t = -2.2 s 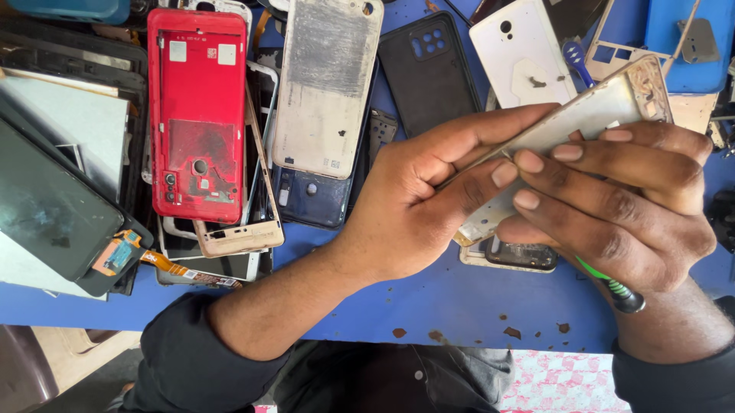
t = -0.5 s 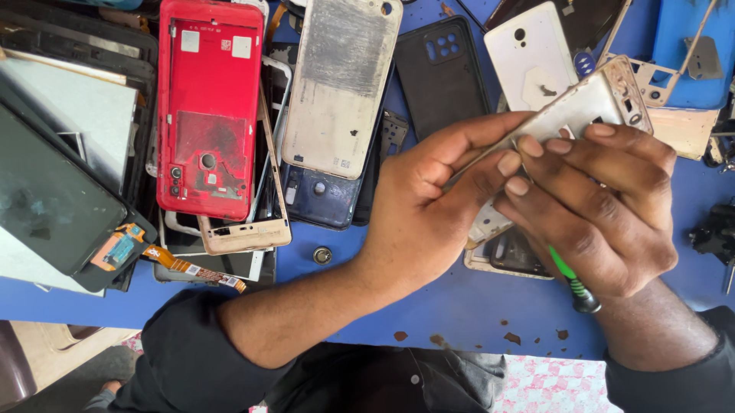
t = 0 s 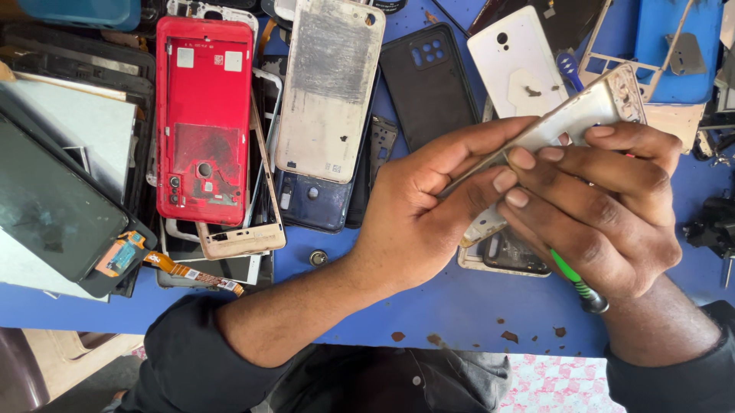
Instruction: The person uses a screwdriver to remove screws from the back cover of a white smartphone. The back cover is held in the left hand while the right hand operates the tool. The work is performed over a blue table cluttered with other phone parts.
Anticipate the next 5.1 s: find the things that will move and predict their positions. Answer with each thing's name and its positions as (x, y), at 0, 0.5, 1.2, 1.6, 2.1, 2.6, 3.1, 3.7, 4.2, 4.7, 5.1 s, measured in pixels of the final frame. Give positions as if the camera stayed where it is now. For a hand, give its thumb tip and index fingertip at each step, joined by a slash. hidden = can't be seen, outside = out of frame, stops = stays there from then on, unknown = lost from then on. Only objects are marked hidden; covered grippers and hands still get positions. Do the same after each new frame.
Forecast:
white phone housing with gold rim: (542, 154) (549, 163) (574, 166) (518, 176) (500, 197) (489, 214) (478, 214) (475, 214) (488, 204) (487, 173) (509, 158)
green and black screwdriver: (559, 260) (567, 273) (596, 265) (549, 248) (515, 288) (493, 312) (501, 303) (503, 297) (505, 298) (537, 249) (586, 214)
left hand: (504, 182)/(521, 138) (507, 193)/(521, 153) (539, 198)/(550, 140) (468, 202)/(485, 147) (451, 222)/(468, 174) (438, 231)/(459, 196) (428, 230)/(448, 192) (434, 230)/(452, 193) (439, 216)/(460, 180) (453, 181)/(470, 151) (468, 165)/(486, 136)
right hand: (496, 205)/(511, 201) (499, 223)/(515, 210) (521, 225)/(553, 207) (482, 228)/(537, 210) (462, 269)/(488, 246) (435, 274)/(459, 255) (451, 274)/(468, 254) (450, 266)/(471, 248) (453, 259)/(476, 245) (470, 227)/(493, 204) (521, 175)/(556, 164)

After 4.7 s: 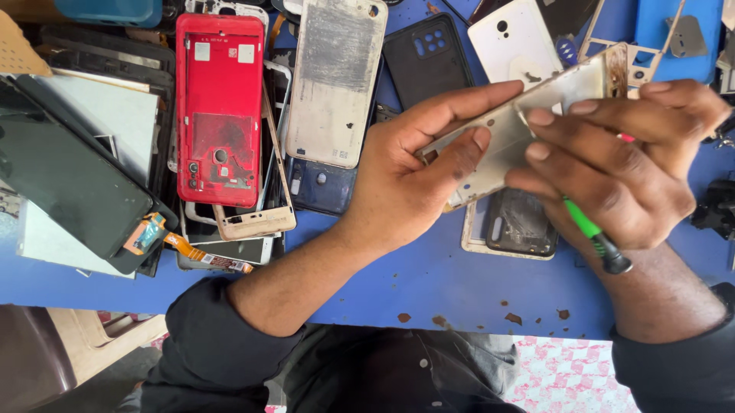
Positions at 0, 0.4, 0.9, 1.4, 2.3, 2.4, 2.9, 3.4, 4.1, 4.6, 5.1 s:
white phone housing with gold rim: (523, 128) (545, 114) (548, 108) (554, 99) (525, 105) (521, 106) (521, 116) (511, 125) (491, 134) (485, 130) (482, 116)
green and black screwdriver: (574, 210) (626, 175) (630, 169) (695, 137) (637, 145) (631, 144) (618, 148) (613, 157) (616, 155) (599, 154) (648, 140)
left hand: (485, 138)/(504, 106) (501, 123)/(521, 90) (507, 114)/(527, 82) (509, 100)/(533, 63) (485, 101)/(503, 73) (483, 103)/(502, 71) (476, 123)/(490, 92) (464, 136)/(479, 102) (442, 144)/(456, 108) (445, 143)/(458, 104) (448, 121)/(455, 90)
right hand: (500, 190)/(527, 163) (555, 137)/(595, 122) (579, 110)/(603, 106) (619, 86)/(675, 73) (565, 96)/(605, 81) (568, 92)/(604, 79) (575, 92)/(593, 62) (560, 94)/(574, 66) (553, 83)/(564, 65) (541, 80)/(548, 65) (603, 102)/(573, 64)

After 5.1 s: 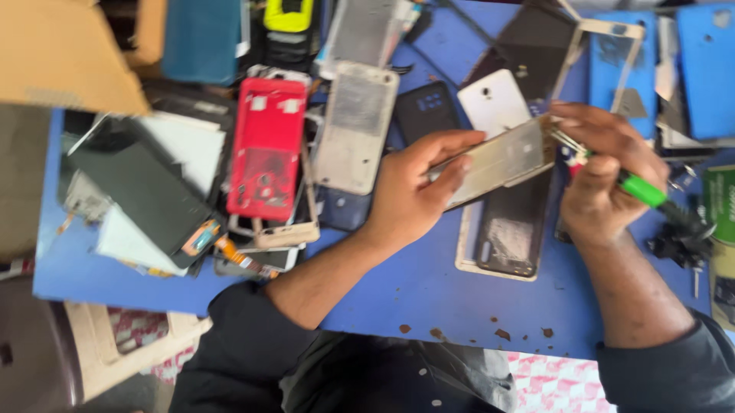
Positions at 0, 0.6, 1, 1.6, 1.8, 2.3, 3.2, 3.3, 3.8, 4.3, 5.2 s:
white phone housing with gold rim: (496, 162) (514, 150) (483, 127) (483, 141) (472, 143) (436, 145) (378, 152) (373, 150) (368, 155) (366, 158) (340, 156)
green and black screwdriver: (632, 184) hidden hidden (481, 250) (465, 259) (463, 271) (454, 283) (456, 282) (459, 288) (461, 284) (477, 263)
left hand: (467, 164)/(474, 140) (521, 139)/(551, 89) (457, 90)/(504, 80) (416, 143)/(471, 148) (410, 151)/(464, 147) (407, 164)/(456, 140) (406, 187)/(435, 134) (401, 188)/(428, 133) (427, 204)/(443, 130) (443, 231)/(433, 146) (455, 233)/(420, 140)
right hand: (594, 153)/(570, 124) (522, 60)/(514, 62) unknown

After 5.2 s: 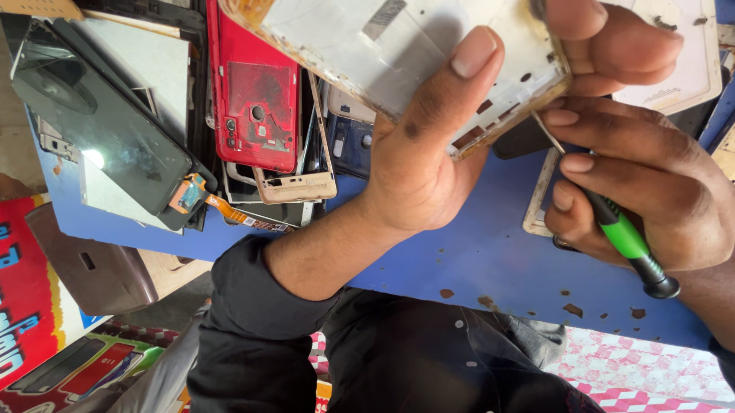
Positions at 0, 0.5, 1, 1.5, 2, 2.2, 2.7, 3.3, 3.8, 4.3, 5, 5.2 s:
white phone housing with gold rim: (408, 48) (397, 51) (385, 51) (401, 55) (377, 58) (378, 59) (379, 52) (371, 52) (371, 43) (376, 48) stops
green and black screwdriver: (608, 213) (590, 217) (605, 205) (598, 227) (599, 223) (601, 215) (603, 206) (603, 217) (602, 210) (591, 219) (601, 219) (595, 224)
left hand: (589, 175)/(547, 10) (546, 140)/outside (520, 131)/outside (498, 125)/(478, 3) (510, 130)/(499, 15) (510, 128)/(498, 16) (499, 114)/(487, 18) (489, 109)/(476, 27) (482, 96)/(472, 28) (485, 93)/(480, 35) (490, 84)/(491, 44) (498, 85)/(502, 50)
right hand: (548, 183)/(583, 160) (538, 165)/(563, 150) (547, 162)/(576, 142) (538, 190)/(562, 182) (535, 186)/(560, 174) (536, 179)/(562, 165) (544, 165)/(575, 143) (532, 184)/(558, 163) (531, 170)/(560, 148) (527, 177)/(554, 154) (544, 169)/(570, 148) (526, 188)/(554, 162)

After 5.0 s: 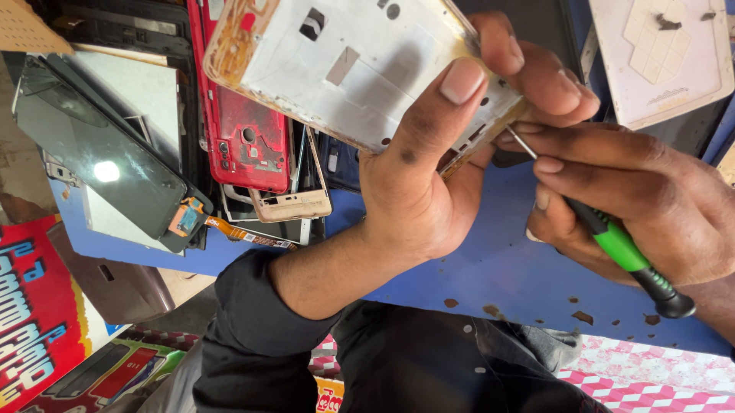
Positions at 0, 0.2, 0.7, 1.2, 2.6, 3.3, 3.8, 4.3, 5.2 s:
white phone housing with gold rim: (362, 71) (360, 72) (359, 77) (364, 71) (375, 68) (383, 65) (382, 70) (392, 116) (420, 137)
green and black screwdriver: (601, 227) (593, 234) (617, 220) (618, 225) (614, 223) (613, 221) (605, 235) (538, 246) (586, 251)
left hand: (473, 100)/(473, 58) (481, 101)/(484, 64) (479, 104)/(489, 79) (478, 100)/(494, 89) (465, 84)/(492, 114) (458, 80)/(492, 113) (462, 93)/(493, 121) (389, 115)/(426, 123) (412, 109)/(445, 120)
right hand: (541, 176)/(563, 156) (522, 197)/(547, 173) (548, 180)/(565, 148) (530, 174)/(551, 144) (535, 179)/(565, 162) (537, 160)/(570, 148) (530, 190)/(559, 166) (501, 200)/(503, 185) (551, 203)/(560, 190)

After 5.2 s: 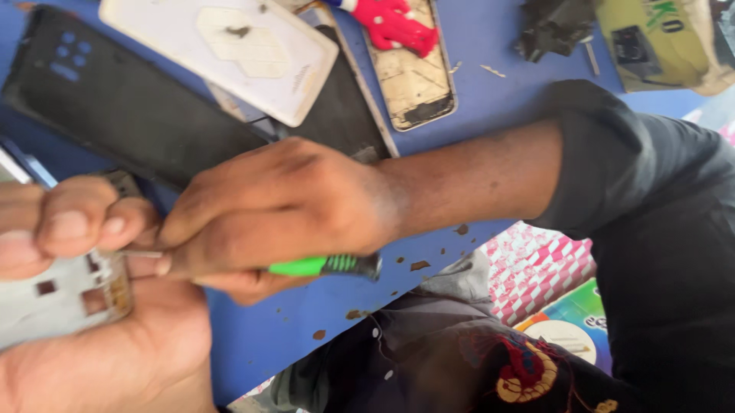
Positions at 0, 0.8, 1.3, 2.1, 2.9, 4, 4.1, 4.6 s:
white phone housing with gold rim: (34, 293) outside outside outside outside outside outside outside
green and black screwdriver: (276, 268) (327, 298) (340, 294) (323, 274) (334, 261) (318, 239) stops
left hand: outside/(68, 251) outside/(69, 246) outside/(104, 247) outside/(100, 257) (11, 283)/(115, 244) (35, 267)/(133, 229) (34, 267)/(133, 228) (30, 267)/(123, 227)
right hand: (217, 252)/(177, 257) (215, 256)/(207, 246) (235, 263)/(238, 249) (274, 254)/(256, 234) (291, 245)/(260, 233) (276, 233)/(239, 214) (277, 229)/(238, 206) (271, 237)/(253, 214)

